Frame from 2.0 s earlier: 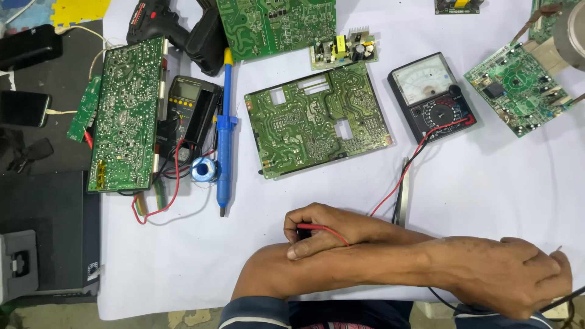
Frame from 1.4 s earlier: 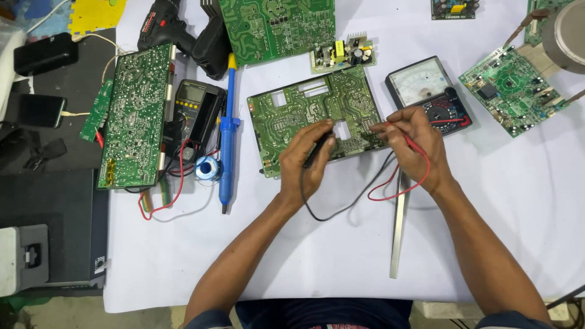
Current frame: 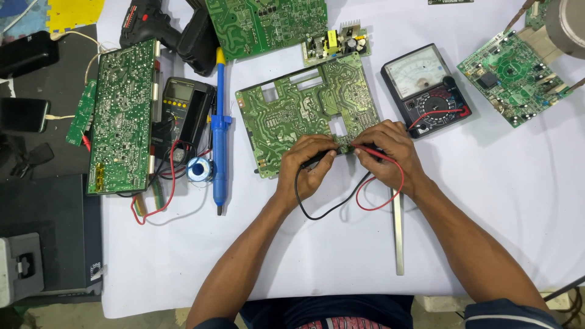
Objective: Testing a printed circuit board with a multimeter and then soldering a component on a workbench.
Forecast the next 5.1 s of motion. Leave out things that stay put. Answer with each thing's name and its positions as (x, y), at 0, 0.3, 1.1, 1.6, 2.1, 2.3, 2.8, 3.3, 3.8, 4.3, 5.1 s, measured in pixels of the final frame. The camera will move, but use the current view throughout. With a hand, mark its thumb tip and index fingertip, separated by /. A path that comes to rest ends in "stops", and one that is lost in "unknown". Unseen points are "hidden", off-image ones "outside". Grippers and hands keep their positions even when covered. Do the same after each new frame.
black multimeter probe with lead: (317, 158) (316, 158) (314, 154) (320, 155) (322, 157) (325, 157) (325, 156) (327, 156) stops
left hand: (334, 151)/(337, 147) (333, 149)/(337, 146) (333, 148)/(335, 144) (341, 148)/(341, 141) (345, 148)/(346, 141) (345, 151)/(346, 143) (345, 148)/(347, 141) stops

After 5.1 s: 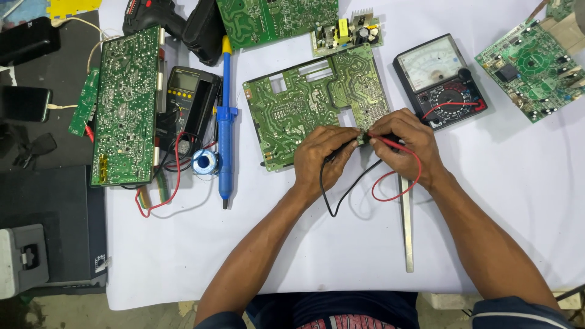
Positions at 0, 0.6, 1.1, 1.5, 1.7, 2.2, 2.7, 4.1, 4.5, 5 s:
olive-green circuit board with rectangular cutouts: (318, 107) (318, 107) (320, 104) (321, 102) (326, 103) (336, 107) (338, 104) stops
red multimeter probe with lead: (387, 141) (388, 136) (390, 138) (391, 129) (376, 127) (340, 122) (345, 127) (338, 128) (337, 126) (341, 118)
black multimeter probe with lead: (337, 151) (336, 147) (266, 124) (268, 126) (281, 133) (292, 137) (294, 140) (290, 143) stops
left hand: (357, 141)/(359, 134) (356, 139)/(359, 132) (280, 110)/(281, 103) (280, 110)/(279, 101) (296, 119)/(295, 110) (305, 124)/(304, 118) (307, 125)/(308, 118) (305, 127)/(306, 127) (302, 121)/(301, 117) (302, 123)/(302, 121)
right hand: (370, 138)/(373, 136) (373, 135)/(374, 132) (373, 136)/(373, 131) (373, 130)/(374, 126) (357, 125)/(355, 118) (324, 120)/(322, 113) (325, 123)/(324, 117) (322, 123)/(322, 117) (321, 121)/(319, 112) (326, 114)/(327, 107)

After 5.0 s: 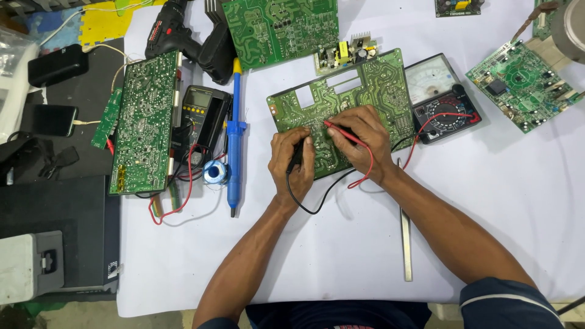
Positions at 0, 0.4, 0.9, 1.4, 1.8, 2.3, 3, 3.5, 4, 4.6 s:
black multimeter probe with lead: (296, 154) (297, 157) (296, 158) (299, 154) (294, 145) (288, 137) (288, 137) (288, 138) (292, 138) (294, 136)
left hand: (308, 137)/(308, 135) (308, 139)/(309, 137) (308, 140)/(309, 138) (310, 138)/(309, 133) (309, 133)/(309, 127) (309, 129)/(308, 123) (314, 133)/(312, 127) (315, 134)/(313, 127) (313, 129)/(313, 124) (315, 126)/(315, 121)

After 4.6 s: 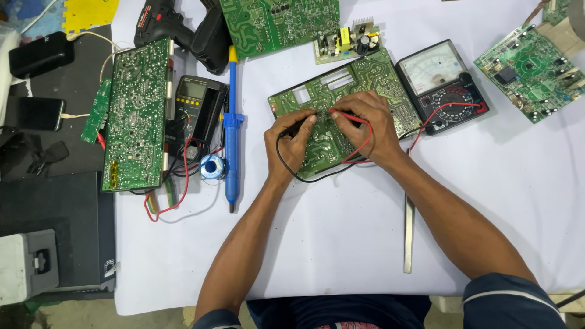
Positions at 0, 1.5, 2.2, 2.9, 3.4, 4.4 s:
red multimeter probe with lead: (349, 116) (341, 120) (344, 122) (341, 128) (341, 128) (335, 136)
black multimeter probe with lead: (293, 127) (294, 127) (278, 127) (277, 125) (273, 122) (270, 122)
left hand: (315, 116)/(315, 111) (316, 118)/(315, 111) (301, 117)/(303, 113) (302, 120)/(304, 117) (300, 118)/(302, 116) (297, 118)/(300, 116)
right hand: (333, 115)/(334, 111) (331, 116)/(329, 110) (330, 120)/(327, 113) (324, 128)/(324, 121) (326, 128)/(327, 121) (322, 134)/(320, 128)

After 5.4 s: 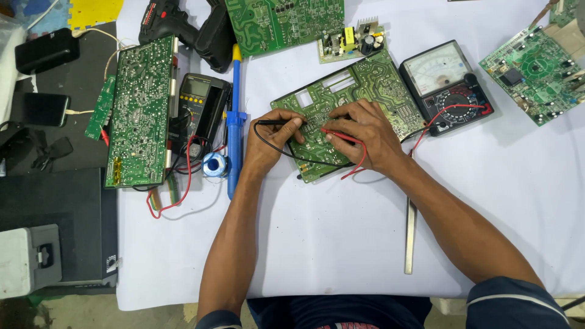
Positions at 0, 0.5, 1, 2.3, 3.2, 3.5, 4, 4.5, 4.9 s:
olive-green circuit board with rectangular cutouts: (348, 115) (348, 115) (348, 115) (349, 113) (345, 131) (341, 134) (316, 140) (313, 124) (312, 123)
red multimeter probe with lead: (341, 135) (342, 135) (346, 135) (340, 126) (359, 128) (371, 123) (366, 117) (360, 122) (365, 133)
black multimeter probe with lead: (275, 122) (277, 125) (276, 124) (279, 131) (280, 139) (280, 141) (281, 138) (277, 126) (299, 145)
left hand: (303, 119)/(307, 117) (305, 124)/(307, 123) (304, 123)/(307, 122) (303, 127)/(304, 119) (305, 139)/(308, 132) (306, 143)/(307, 136) (309, 135)/(309, 130) (296, 115)/(296, 109) (323, 140)/(322, 130)
right hand: (327, 135)/(325, 128) (328, 135)/(328, 129) (329, 133)/(328, 129) (328, 126)/(326, 119) (340, 125)/(342, 121) (353, 116)/(355, 116) (349, 111)/(347, 108) (340, 117)/(341, 117) (343, 132)/(345, 132)

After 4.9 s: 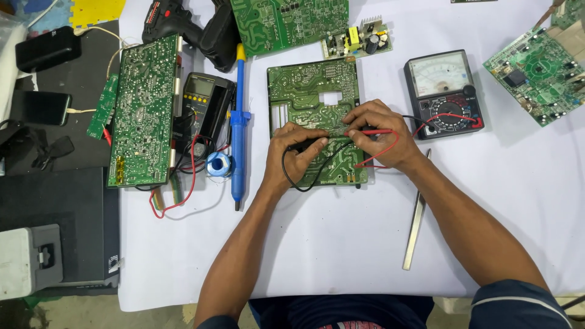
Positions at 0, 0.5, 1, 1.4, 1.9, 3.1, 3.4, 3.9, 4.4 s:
red multimeter probe with lead: (369, 133) (368, 130) (365, 129) (367, 127) (368, 127) (372, 126) (374, 126) (376, 123) (376, 120)
black multimeter probe with lead: (303, 144) (306, 142) (305, 140) (302, 141) (304, 141) (306, 141) (306, 142) (311, 142) (315, 143)
left hand: (327, 140)/(326, 130) (329, 137)/(328, 129) (325, 134)/(326, 127) (327, 136)/(326, 127) (327, 134)/(327, 126) (329, 136)/(329, 129) (330, 137)/(330, 128) (332, 140)/(331, 128) (336, 138)/(338, 129)
right hand: (348, 132)/(349, 132) (347, 130)/(347, 129) (345, 129)/(345, 127) (347, 127)/(346, 127) (347, 128)/(347, 129) (349, 128)/(349, 129) (353, 128)/(353, 129) (356, 124)/(356, 126) (356, 122)/(358, 126)

